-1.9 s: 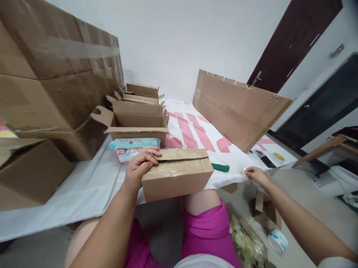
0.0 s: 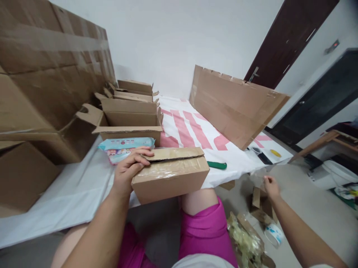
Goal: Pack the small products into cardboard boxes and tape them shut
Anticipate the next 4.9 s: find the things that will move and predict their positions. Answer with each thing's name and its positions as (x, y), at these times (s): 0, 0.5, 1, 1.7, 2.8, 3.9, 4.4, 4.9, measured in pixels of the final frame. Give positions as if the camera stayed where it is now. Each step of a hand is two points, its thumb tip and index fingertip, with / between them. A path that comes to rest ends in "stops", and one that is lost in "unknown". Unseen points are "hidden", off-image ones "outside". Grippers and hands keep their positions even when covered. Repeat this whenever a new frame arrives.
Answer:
small cardboard box: (170, 175) (173, 174) (177, 170) (176, 173) (179, 175) (127, 169) (124, 174) (124, 174)
silver-white pouch: hidden hidden hidden (173, 169) (177, 172) (196, 179) (197, 173) (207, 140)
left hand: (145, 162)/(147, 166) (145, 163)/(148, 166) (135, 156)/(145, 143) (133, 166)/(145, 147) (150, 198)/(135, 146) (63, 185)/(1, 163) (185, 197)/(184, 174) (195, 154)/(182, 138)

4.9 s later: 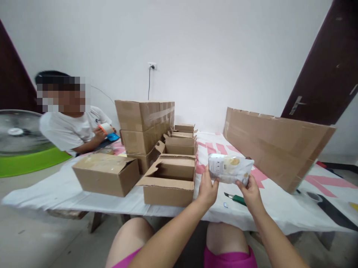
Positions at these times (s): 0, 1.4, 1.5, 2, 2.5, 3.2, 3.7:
small cardboard box: (170, 183) (171, 184) (171, 184) (172, 179) (176, 172) (178, 165) (179, 163)
silver-white pouch: (229, 169) (213, 219) (212, 220) (211, 223) (210, 224) (207, 224) (212, 217)
left hand: (218, 180)/(209, 165) (173, 205)/(169, 202) (173, 203)/(167, 203) (173, 197)/(166, 197) (177, 187)/(171, 186) (180, 179)/(176, 178) (202, 228)/(197, 205)
right hand: (238, 180)/(242, 175) (221, 228)/(226, 219) (220, 229)/(225, 219) (220, 231)/(225, 219) (219, 232)/(225, 220) (218, 231)/(224, 219) (220, 228)/(226, 218)

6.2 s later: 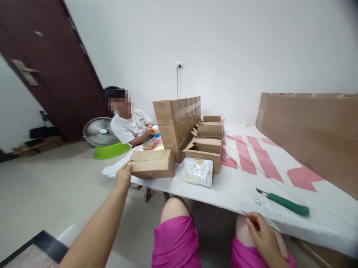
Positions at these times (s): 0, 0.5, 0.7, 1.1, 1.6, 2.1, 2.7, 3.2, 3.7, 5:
small cardboard box: hidden hidden (191, 212) (237, 192) (244, 188) stops
green utility knife: (285, 203) (285, 203) (285, 203) (285, 203) (282, 198) (256, 162) (235, 166) (251, 173) (261, 174) (267, 171)
right hand: (247, 220)/(247, 217) (218, 245)/(223, 208) outside/(232, 201) (268, 205)/(261, 192) (282, 204)/(275, 195) (269, 170)/(262, 161) (246, 171)/(239, 167) (265, 176)/(257, 174) (278, 172)/(266, 169) (282, 173)/(273, 170)

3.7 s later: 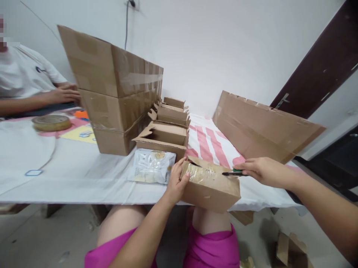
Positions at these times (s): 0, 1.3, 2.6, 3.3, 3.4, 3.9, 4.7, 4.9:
small cardboard box: (210, 185) (210, 185) (209, 178) (209, 177) (209, 178) (207, 180) stops
green utility knife: (235, 173) (238, 169) (236, 193) (240, 206) stops
left hand: (188, 172)/(189, 160) (187, 171)/(190, 162) (186, 172)/(190, 167) (186, 174)/(191, 168) (187, 174)/(191, 168) (187, 179)/(191, 169) (188, 180)/(190, 176) (188, 179)/(191, 174)
right hand: (244, 168)/(233, 165) (246, 169)/(237, 165) (235, 191)/(232, 186) (225, 155)/(223, 145) (222, 159)/(219, 152) (220, 174)/(212, 170) (221, 176)/(212, 179) (222, 175)/(214, 178)

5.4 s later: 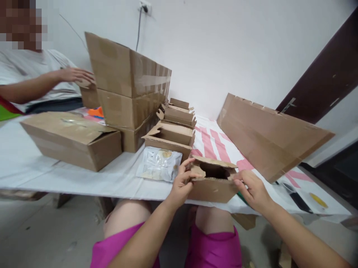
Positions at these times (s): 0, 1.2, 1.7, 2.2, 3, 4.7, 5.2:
small cardboard box: (213, 181) (218, 185) (219, 181) (222, 186) (226, 191) (165, 175) (167, 163)
left hand: (195, 178)/(198, 179) (203, 199)/(196, 163) (202, 204)/(195, 159) unknown
right hand: (235, 181)/(232, 183) (232, 186)/(234, 172) (229, 178)/(228, 168) (200, 215)/(190, 180) (224, 198)/(216, 198) unknown

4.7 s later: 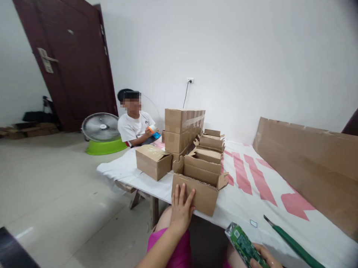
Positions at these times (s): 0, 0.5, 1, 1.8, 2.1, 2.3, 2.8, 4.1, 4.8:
small cardboard box: (197, 188) (199, 179) (200, 177) stops
small green and white product pack: hidden hidden (244, 246) (245, 191) (237, 208) (238, 210) (203, 203) (202, 177) (199, 175)
left hand: (188, 204)/(194, 189) (194, 194)/(198, 178) (209, 197)/(206, 184) (249, 191)/(237, 182) (237, 217)/(229, 196) (237, 217)/(229, 197) (198, 209)/(197, 193) (197, 179)/(198, 172) (182, 167)/(178, 157)

